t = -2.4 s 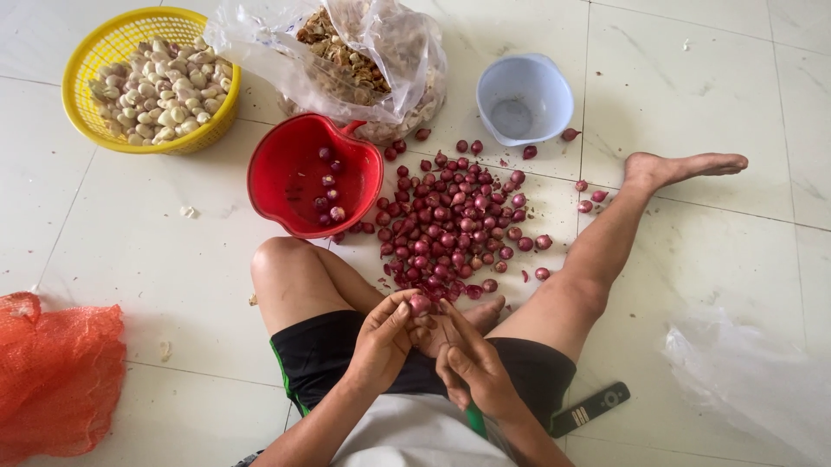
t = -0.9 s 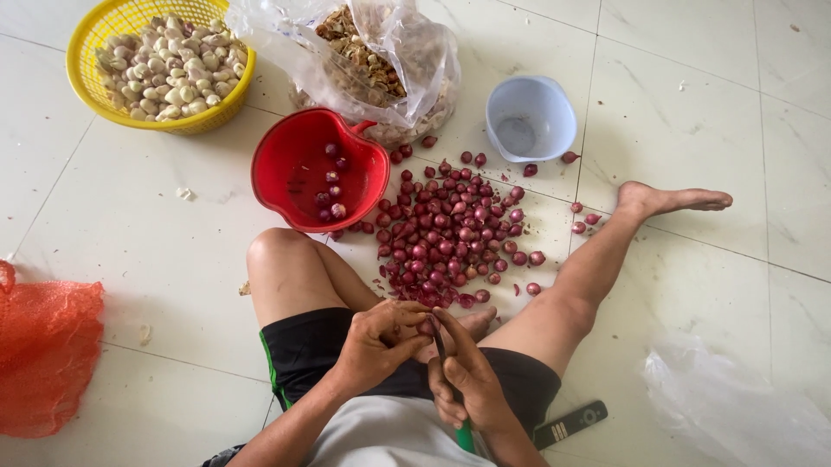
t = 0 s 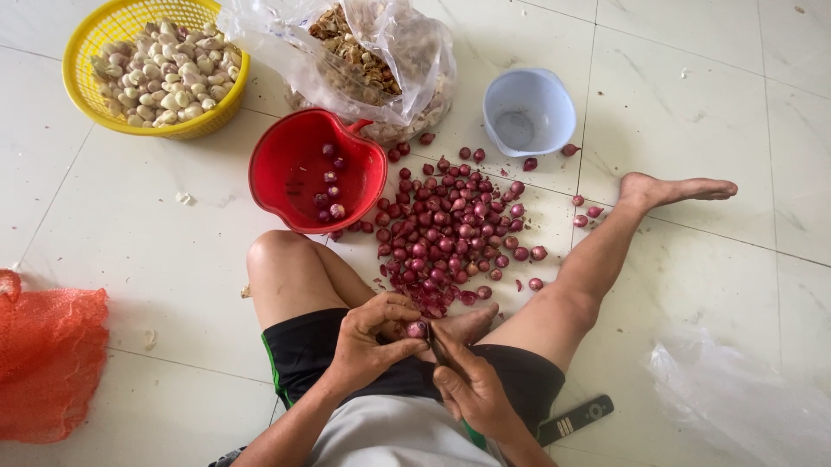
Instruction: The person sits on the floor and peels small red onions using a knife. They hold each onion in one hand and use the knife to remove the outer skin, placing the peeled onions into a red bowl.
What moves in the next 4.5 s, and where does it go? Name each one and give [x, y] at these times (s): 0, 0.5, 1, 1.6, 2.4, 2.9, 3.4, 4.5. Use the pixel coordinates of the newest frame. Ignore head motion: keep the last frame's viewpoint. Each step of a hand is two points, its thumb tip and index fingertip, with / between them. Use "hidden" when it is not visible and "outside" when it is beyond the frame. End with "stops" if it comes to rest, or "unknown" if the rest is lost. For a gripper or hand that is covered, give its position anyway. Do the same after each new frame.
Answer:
left hand: [424, 346]/[419, 323] [420, 335]/[422, 307] [422, 337]/[418, 313] [420, 324]/[429, 312] [418, 327]/[425, 313] [416, 324]/[426, 314] [415, 324]/[425, 312] [417, 331]/[421, 306]
right hand: [436, 371]/[428, 324] [440, 371]/[438, 313] [442, 356]/[438, 312] [432, 370]/[436, 313] [444, 374]/[441, 316] [437, 372]/[430, 321] [451, 363]/[447, 314] [451, 358]/[447, 310]

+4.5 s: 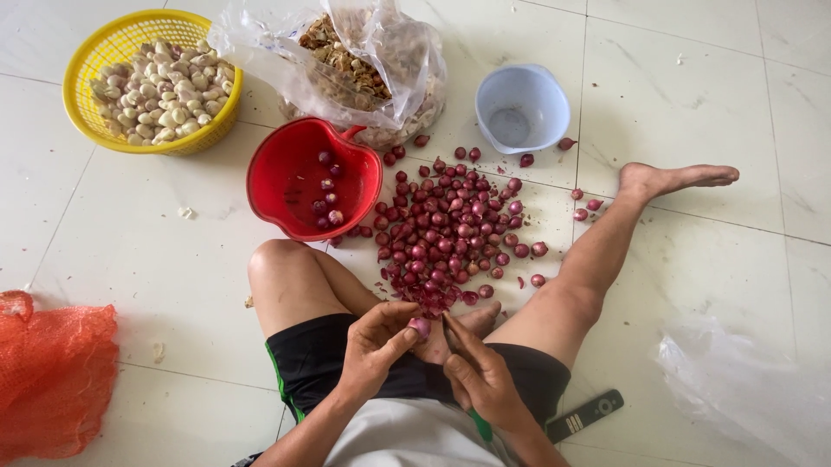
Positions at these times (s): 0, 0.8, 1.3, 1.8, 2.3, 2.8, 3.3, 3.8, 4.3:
left hand: [414, 334]/[417, 308] [419, 345]/[422, 317] [415, 345]/[416, 315] [414, 342]/[416, 318] [416, 346]/[417, 317] [418, 351]/[419, 331] [418, 346]/[418, 320] [408, 329]/[419, 317] [409, 327]/[420, 315]
right hand: [448, 359]/[443, 312] [448, 360]/[440, 313] [438, 365]/[427, 319] [433, 368]/[426, 313] [450, 350]/[442, 306] [443, 348]/[438, 304] [445, 352]/[440, 308] [443, 364]/[428, 315] [430, 369]/[428, 316]

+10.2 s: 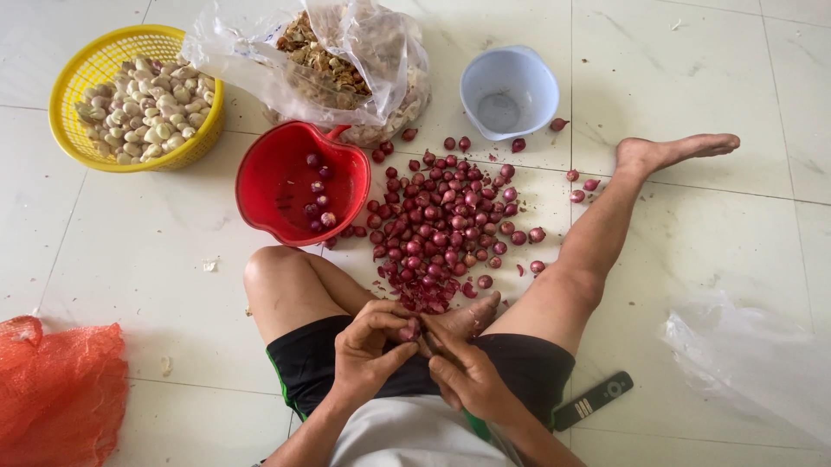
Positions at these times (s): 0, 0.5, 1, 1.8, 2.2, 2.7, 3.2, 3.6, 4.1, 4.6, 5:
green-handled knife: [451, 381] [449, 380] [446, 377] [455, 371] [448, 380] [464, 372] [448, 378] [453, 373] [449, 374] stops
left hand: [413, 347]/[409, 330] [412, 347]/[408, 333] [414, 347]/[407, 331] [412, 341]/[404, 315] [419, 344]/[416, 317] [415, 351]/[414, 325] [415, 347]/[405, 327] [401, 327]/[404, 304] [409, 336]/[409, 318] [404, 327]/[410, 313] [405, 328]/[410, 315]
right hand: [433, 362]/[423, 316] [434, 366]/[421, 320] [425, 371]/[420, 316] [444, 351]/[433, 307] [437, 367]/[425, 311] [455, 341]/[433, 309] [433, 366]/[419, 319] [443, 358]/[434, 303] [432, 366]/[417, 318] [428, 369]/[418, 317] [427, 371]/[418, 314]

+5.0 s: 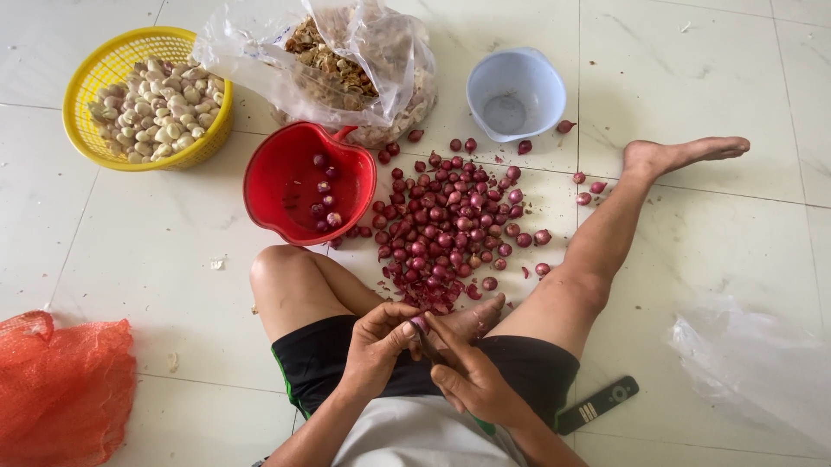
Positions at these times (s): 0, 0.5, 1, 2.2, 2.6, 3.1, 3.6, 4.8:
left hand: [411, 328]/[416, 315] [410, 329]/[414, 314] [413, 338]/[411, 310] [419, 342]/[411, 316] stops
right hand: [432, 370]/[425, 314] [432, 369]/[424, 314] [437, 372]/[431, 314] [434, 372]/[427, 315] [440, 358]/[426, 313] [438, 361]/[427, 315] [437, 366]/[428, 312] [439, 355]/[430, 312]

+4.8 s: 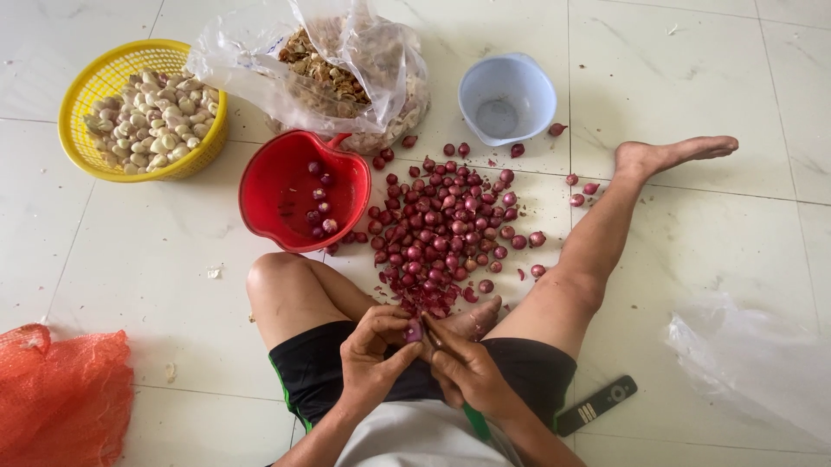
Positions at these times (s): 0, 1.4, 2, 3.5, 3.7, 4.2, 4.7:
left hand: [420, 347]/[411, 328] [402, 334]/[405, 312] [409, 345]/[408, 323] [411, 347]/[410, 327] [410, 347]/[409, 328] [410, 349]/[409, 335] [411, 354]/[408, 338]
right hand: [434, 357]/[425, 315] [444, 348]/[434, 304] [427, 376]/[416, 320] [430, 376]/[418, 321] [435, 373]/[418, 321] [454, 353]/[422, 343] [440, 353]/[426, 314]

